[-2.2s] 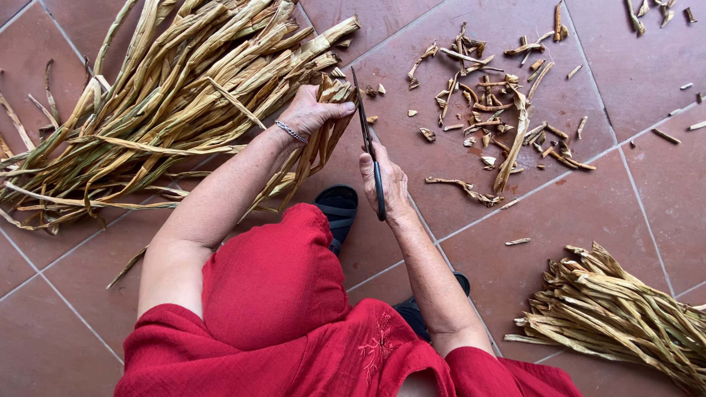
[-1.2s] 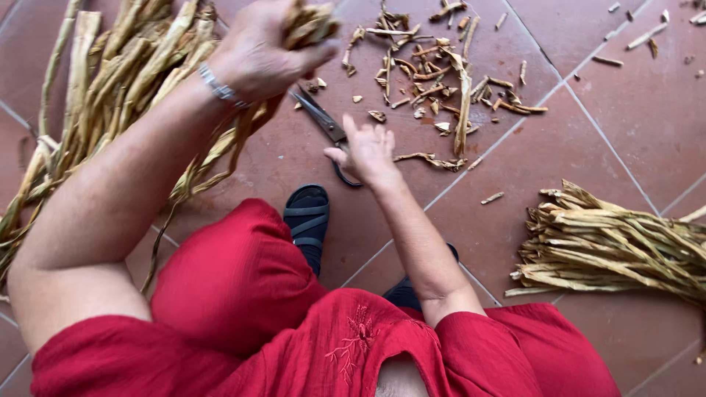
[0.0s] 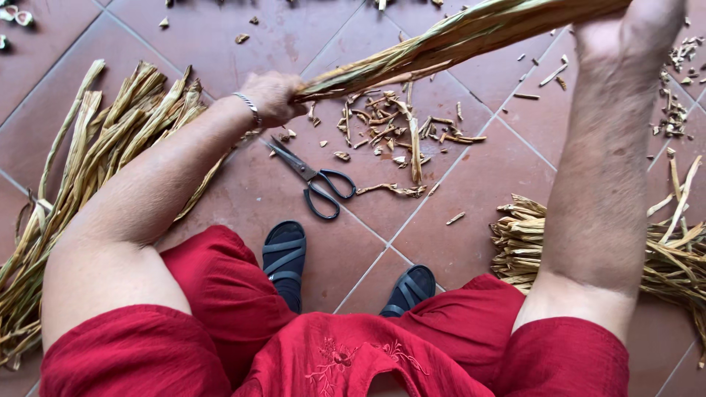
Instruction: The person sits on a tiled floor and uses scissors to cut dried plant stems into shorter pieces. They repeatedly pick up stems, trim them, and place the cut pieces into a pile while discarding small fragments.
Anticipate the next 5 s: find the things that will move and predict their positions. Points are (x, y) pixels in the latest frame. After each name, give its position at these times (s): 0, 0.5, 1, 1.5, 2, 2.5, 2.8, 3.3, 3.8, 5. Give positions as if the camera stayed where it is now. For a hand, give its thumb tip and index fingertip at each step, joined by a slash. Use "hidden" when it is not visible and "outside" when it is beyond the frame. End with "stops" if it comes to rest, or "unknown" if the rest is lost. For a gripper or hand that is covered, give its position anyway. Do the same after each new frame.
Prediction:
black-handled metal scissors: (307, 174) (307, 174) (307, 174) (307, 174) (307, 174) (310, 173) (312, 177) (349, 158) (409, 148) (327, 124)
bundle of long dried stems: (425, 53) (414, 65) (399, 83) (361, 62) (297, 90) (210, 108) (206, 107) (205, 102) (182, 79) (194, 58)
left hand: (309, 114)/(306, 94) (358, 39)/(404, 73) outside outside outside (269, 17)/(283, 10) (262, 33)/(271, 33) (235, 6)/(244, 5) outside outside

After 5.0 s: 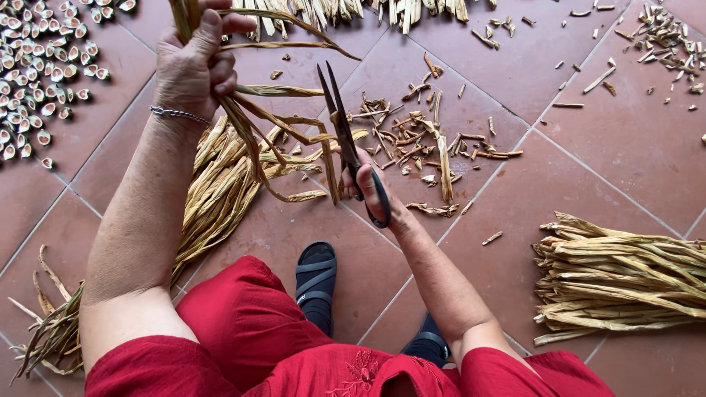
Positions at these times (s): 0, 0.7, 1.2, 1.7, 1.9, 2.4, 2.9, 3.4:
black-handled metal scissors: (349, 149) (386, 118) (417, 110) (389, 116) (402, 115) (413, 114) (370, 146) (376, 135)
bundle of long dried stems: (229, 101) (246, 116) (249, 128) (234, 127) (224, 137) (218, 137) stops
left hand: (206, 9)/(226, 6) (275, 80)/(292, 70) (288, 113)/(306, 105) (260, 120)/(281, 113) (255, 135)/(276, 135) (246, 122)/(267, 127) (247, 115)/(269, 120) (248, 104)/(270, 111)
right hand: (370, 169)/(337, 147) (401, 143)/(374, 112) (425, 130)/(395, 116) (412, 142)/(374, 115) (427, 140)/(386, 110) (424, 133)/(390, 129) (398, 146)/(357, 159) (394, 138)/(360, 150)

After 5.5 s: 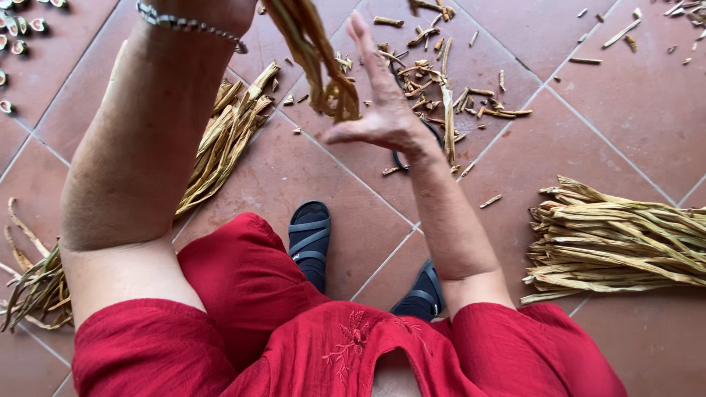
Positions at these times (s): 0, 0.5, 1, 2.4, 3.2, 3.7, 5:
black-handled metal scissors: (410, 119) (410, 119) (410, 119) (410, 119) (410, 119) (410, 119) (397, 97)
bundle of long dried stems: hidden (316, 88) (474, 112) hidden (601, 277) hidden hidden
right hand: (329, 139)/(363, 24) (352, 158)/(352, 143) (460, 94)/(455, 88) unknown

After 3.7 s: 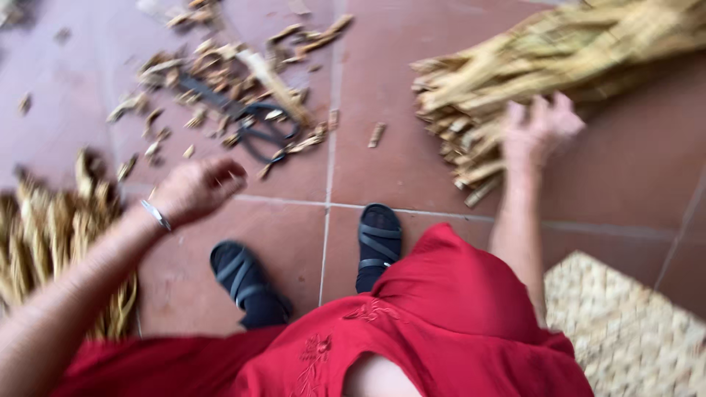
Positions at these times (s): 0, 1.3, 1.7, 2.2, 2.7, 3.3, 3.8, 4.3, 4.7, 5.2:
black-handled metal scissors: (234, 109) (212, 76) (231, 77) (226, 80) (184, 89) (167, 184) (164, 190) (155, 194) (134, 154) (173, 185)
handful of dried stems: hidden hidden (189, 242) (171, 232) (191, 223) (198, 219) (204, 214) (193, 198) (181, 196) (142, 214)
left hand: (238, 184)/(238, 176) (133, 210)/(133, 205) (165, 202)/(171, 202) (173, 166)/(167, 167) (147, 167)/(170, 165) (182, 171)/(187, 168) (190, 170)/(194, 175) (193, 163)/(179, 156) (181, 175)/(169, 155) (149, 178)/(130, 173)
right hand: (517, 107)/(534, 97) (271, 87)/(264, 66) (292, 75)/(279, 48) (294, 88)/(278, 57) (237, 84)/(250, 80) (211, 172)/(227, 174) (209, 180)/(232, 182) (206, 167)/(220, 190) (207, 124)/(207, 139) (216, 172)/(230, 176)

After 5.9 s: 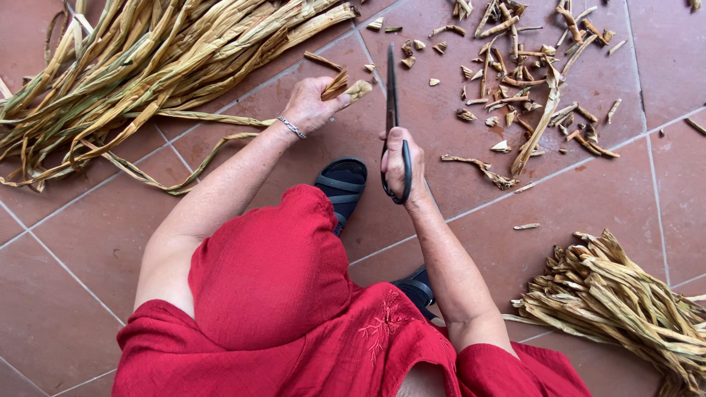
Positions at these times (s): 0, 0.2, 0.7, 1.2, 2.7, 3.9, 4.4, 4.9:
black-handled metal scissors: (393, 124) (405, 118) (381, 128) (370, 127) (384, 124) (370, 127) (414, 117) (387, 132)
handful of dried stems: (303, 112) (272, 87) (244, 70) (288, 84) (249, 87) (299, 106) (293, 74) (292, 41)
left hand: (350, 95)/(343, 88) (304, 60)/(304, 52) (276, 46)/(262, 31) (319, 64)/(316, 61) (270, 58)/(259, 48) (344, 87)/(343, 92) (335, 46)/(323, 33) (329, 20)/(329, 11)
right hand: (396, 131)/(384, 138) (407, 123)/(391, 132) (383, 136)/(371, 142) (373, 139)/(364, 133) (387, 132)/(372, 138) (373, 141)/(366, 135) (422, 127)/(397, 129) (389, 144)/(376, 142)

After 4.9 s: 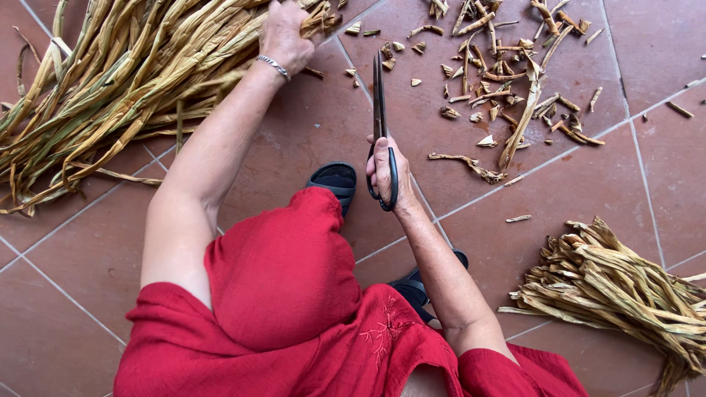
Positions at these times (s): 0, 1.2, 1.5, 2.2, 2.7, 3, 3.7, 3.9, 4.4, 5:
black-handled metal scissors: (379, 129) (367, 128) (368, 131) (382, 123) (359, 133) (365, 128) (359, 133) (370, 126) (379, 119) (367, 124)
handful of dried stems: (281, 46) (306, 115) (310, 119) (254, 96) (288, 117) (302, 121) (308, 116) (309, 122) (249, 90) (293, 93)
left hand: (316, 24)/(316, 16) (351, 95)/(352, 96) (351, 102)/(352, 100) (275, 68)/(258, 60) (317, 103)/(317, 80) (337, 105)/(331, 94) (340, 94)/(336, 89) (342, 102)/(339, 97) (270, 37)/(266, 30) (331, 65)/(324, 56)
right hand: (382, 140)/(369, 140) (375, 140)/(363, 135) (372, 141)/(362, 144) (385, 130)/(369, 138) (363, 141)/(358, 136) (369, 136)/(361, 140) (360, 142)/(357, 140) (374, 135)/(362, 140) (385, 127)/(369, 135) (370, 135)/(361, 133)

